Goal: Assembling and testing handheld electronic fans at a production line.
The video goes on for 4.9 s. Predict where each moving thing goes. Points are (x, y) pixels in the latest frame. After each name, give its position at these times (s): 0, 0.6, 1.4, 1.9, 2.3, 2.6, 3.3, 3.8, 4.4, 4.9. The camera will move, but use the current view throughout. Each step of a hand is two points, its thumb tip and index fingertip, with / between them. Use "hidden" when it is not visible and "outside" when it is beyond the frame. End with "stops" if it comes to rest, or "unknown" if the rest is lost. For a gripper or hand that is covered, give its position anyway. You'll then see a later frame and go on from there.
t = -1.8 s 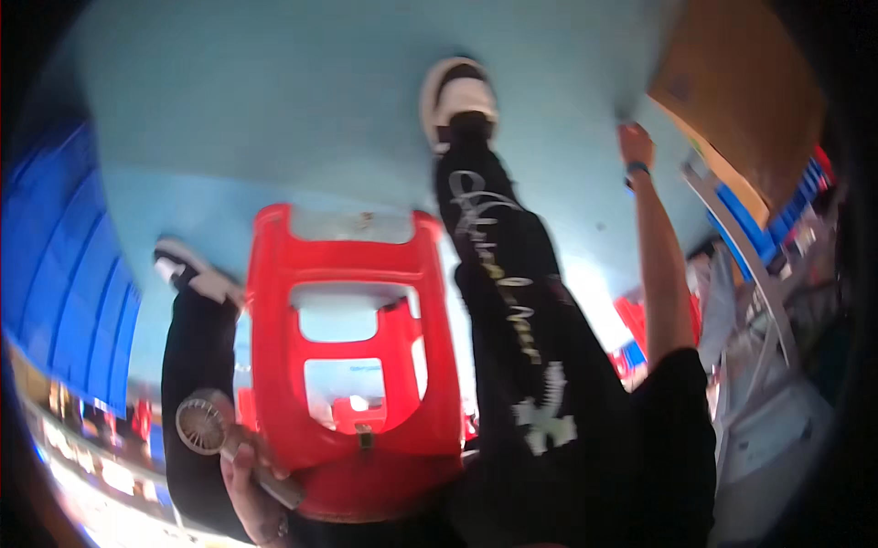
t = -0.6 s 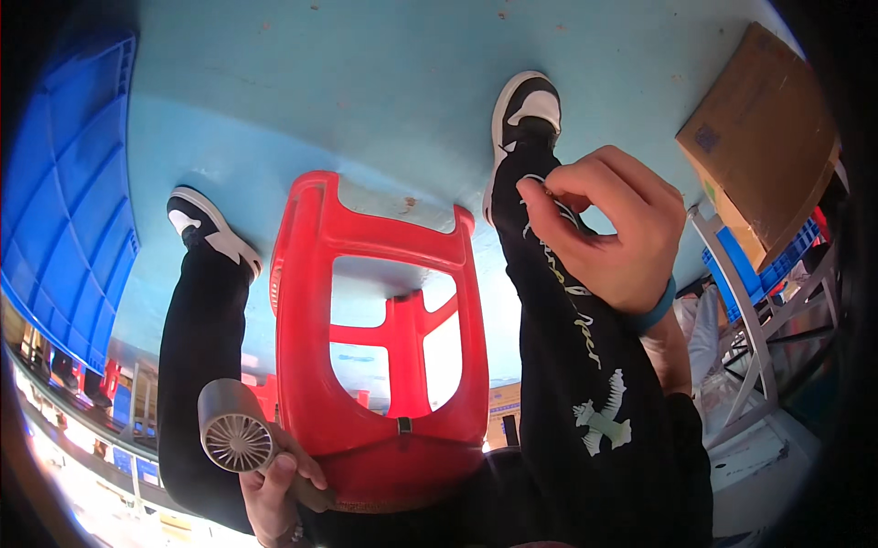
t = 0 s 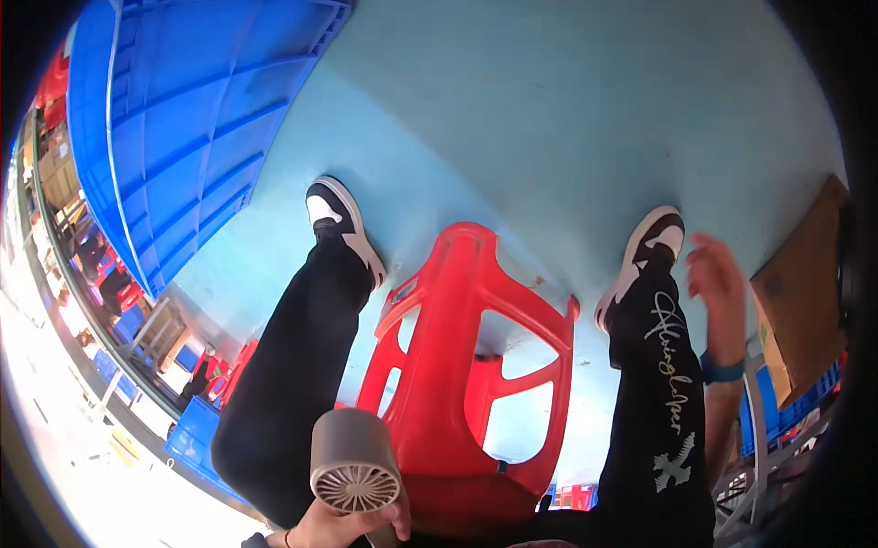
beige handheld fan: (357, 473) (354, 456) (303, 417) (294, 410) (301, 370) (234, 281) (245, 269) (297, 386) (362, 485) outside
left hand: (396, 509)/(401, 496) (325, 511)/(340, 508) (282, 474)/(293, 481) (237, 457)/(265, 461) (243, 421)/(259, 416) (174, 360)/(200, 356) (234, 348)/(252, 342) (307, 433)/(307, 432) (381, 506)/(377, 502) outside
right hand: (703, 262)/(698, 237) (631, 272)/(626, 266) (625, 251)/(627, 251) (633, 222)/(641, 235) (633, 205)/(635, 206) (696, 326)/(700, 242) (613, 483)/(672, 473) (426, 502)/(466, 481) (370, 483)/(399, 463) (365, 478)/(386, 456)

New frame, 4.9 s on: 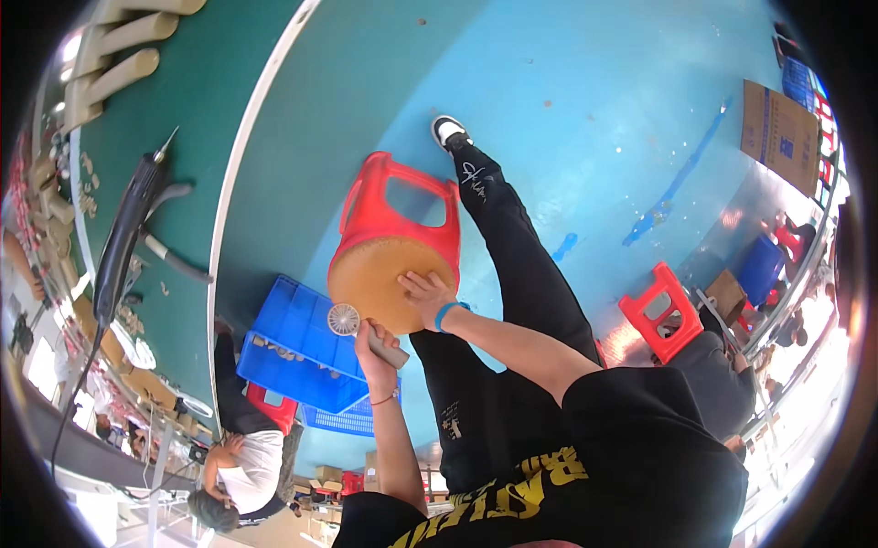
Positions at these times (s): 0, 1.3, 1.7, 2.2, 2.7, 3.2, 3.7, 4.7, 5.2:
beige handheld fan: (358, 329) outside outside outside outside outside hidden hidden hidden
bunch of four beige fans: (126, 52) (126, 52) (126, 52) (126, 52) (126, 52) (152, 14) outside hidden hidden
bunch of three beige fans: hidden hidden hidden hidden hidden hidden hidden (753, 155) (726, 212)
left hand: (363, 325)/(374, 325) outside outside outside/(197, 5) outside outside outside unknown
right hand: (423, 316)/(406, 296) (608, 257)/(599, 253) (624, 270)/(616, 267) outside outside outside unknown

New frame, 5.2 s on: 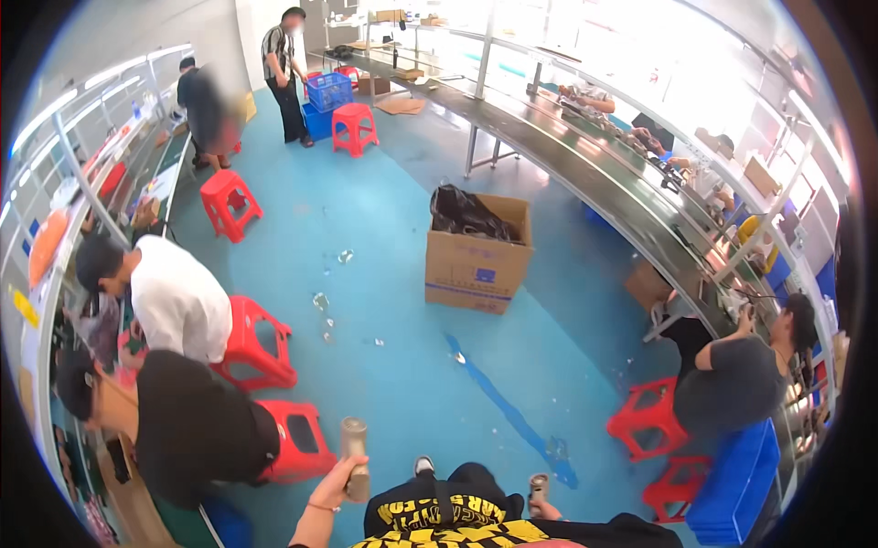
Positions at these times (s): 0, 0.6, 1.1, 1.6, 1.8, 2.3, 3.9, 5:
bunch of four beige fans: (355, 452) (346, 255) (373, 151) (450, 96) (490, 91) (517, 96) hidden hidden
bunch of three beige fans: (538, 492) (478, 290) (454, 169) (491, 119) (518, 103) (548, 107) hidden hidden
left hand: (364, 458)/(363, 458) (347, 264)/(346, 277) (378, 165)/(374, 171) (451, 114)/(450, 112) (493, 108)/(493, 106) (531, 102)/(529, 101) (306, 177)/(316, 183) (259, 116)/(256, 120)
right hand: (527, 506)/(525, 505) (478, 311)/(477, 320) (449, 191)/(451, 198) (481, 137)/(490, 139) (513, 119)/(522, 120) (543, 113)/(550, 116) (377, 149)/(380, 154) (283, 103)/(286, 105)

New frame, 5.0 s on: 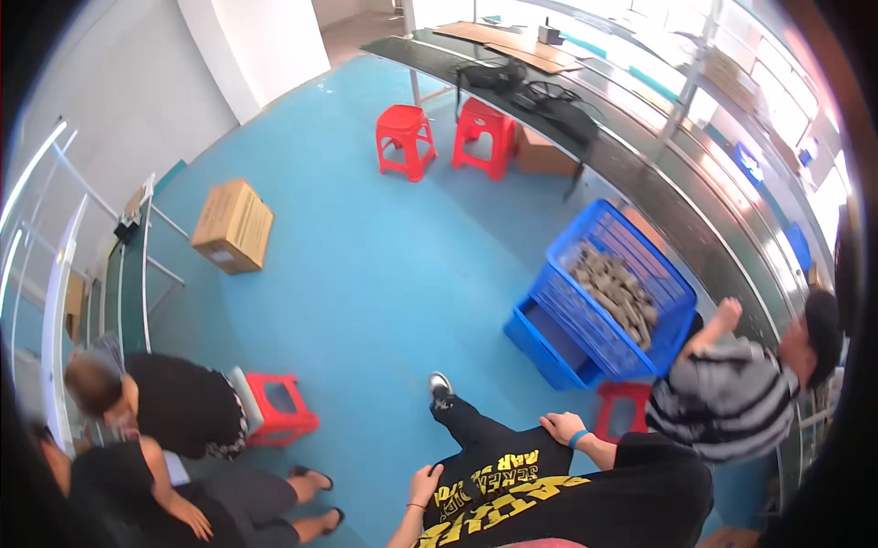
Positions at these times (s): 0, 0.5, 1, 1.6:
left hand: (441, 461)/(432, 469) (330, 321)/(330, 334) (287, 157)/(289, 162) (298, 88)/(297, 89)
right hand: (538, 419)/(547, 422) (416, 250)/(421, 259) (389, 167)/(390, 171) (348, 73)/(348, 77)

